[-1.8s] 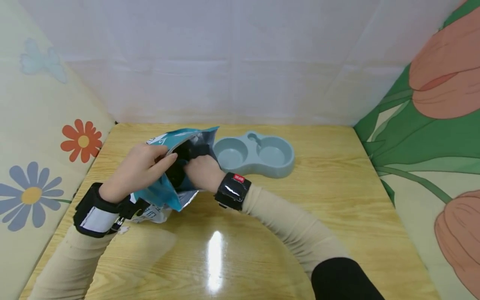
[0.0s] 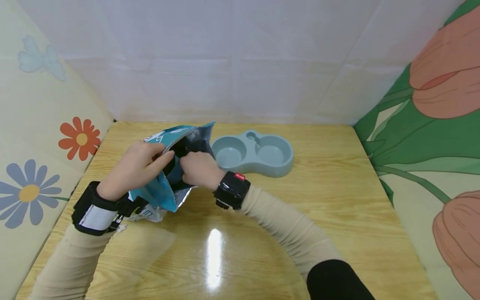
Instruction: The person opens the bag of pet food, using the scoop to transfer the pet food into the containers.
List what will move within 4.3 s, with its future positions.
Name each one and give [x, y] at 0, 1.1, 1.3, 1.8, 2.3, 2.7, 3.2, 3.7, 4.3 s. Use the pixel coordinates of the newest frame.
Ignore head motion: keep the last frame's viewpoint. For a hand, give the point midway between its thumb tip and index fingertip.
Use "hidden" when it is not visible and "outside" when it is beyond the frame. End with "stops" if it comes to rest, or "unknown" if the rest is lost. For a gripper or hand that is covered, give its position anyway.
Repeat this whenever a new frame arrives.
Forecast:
blue plastic scoop: [175, 172] [192, 169] [194, 168] [197, 169] [210, 168] [212, 168] [218, 166] [229, 163] [245, 161]
right hand: [196, 173] [214, 169] [213, 171] [214, 176] [227, 173] [229, 173] [235, 170] [246, 167] [264, 166]

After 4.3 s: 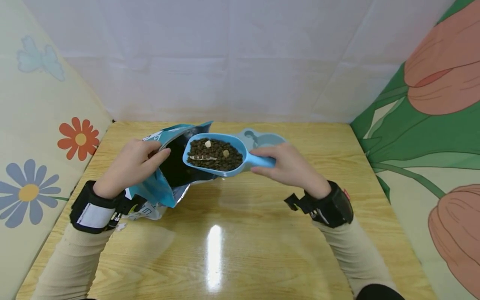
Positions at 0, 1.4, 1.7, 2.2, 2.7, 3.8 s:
blue plastic scoop: [241, 158] [272, 155] [265, 155] [254, 150] [247, 148] hidden
right hand: [260, 163] [288, 159] [281, 159] [269, 153] [262, 150] unknown

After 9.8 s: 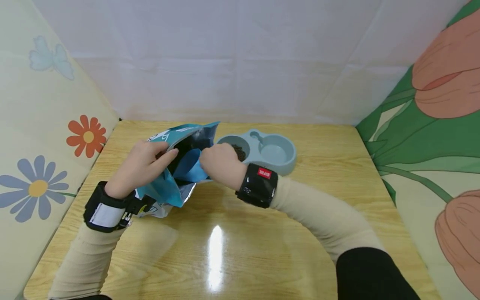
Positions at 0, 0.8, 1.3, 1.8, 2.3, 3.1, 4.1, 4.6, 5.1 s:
blue plastic scoop: [199, 166] [181, 173] [181, 173] [183, 171] [179, 173] [188, 164] [207, 163] [215, 159] [226, 158]
right hand: [220, 165] [200, 165] [200, 164] [201, 165] [196, 166] [207, 168] [226, 171] [235, 167] [247, 166]

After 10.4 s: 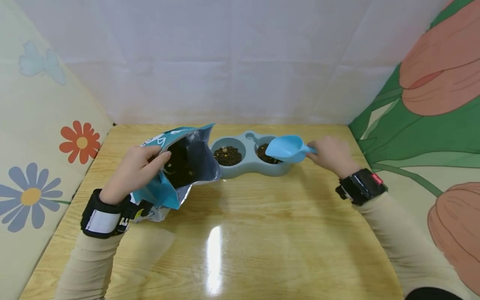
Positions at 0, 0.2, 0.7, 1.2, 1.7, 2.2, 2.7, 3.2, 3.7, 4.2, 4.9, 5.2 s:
blue plastic scoop: [301, 150] [298, 156] [296, 162] [296, 171] [308, 189] [320, 197] stops
right hand: [317, 155] [317, 163] [313, 170] [312, 181] [325, 200] [335, 208] [332, 208] [329, 210] [331, 205] [304, 189] [238, 183] [228, 182]

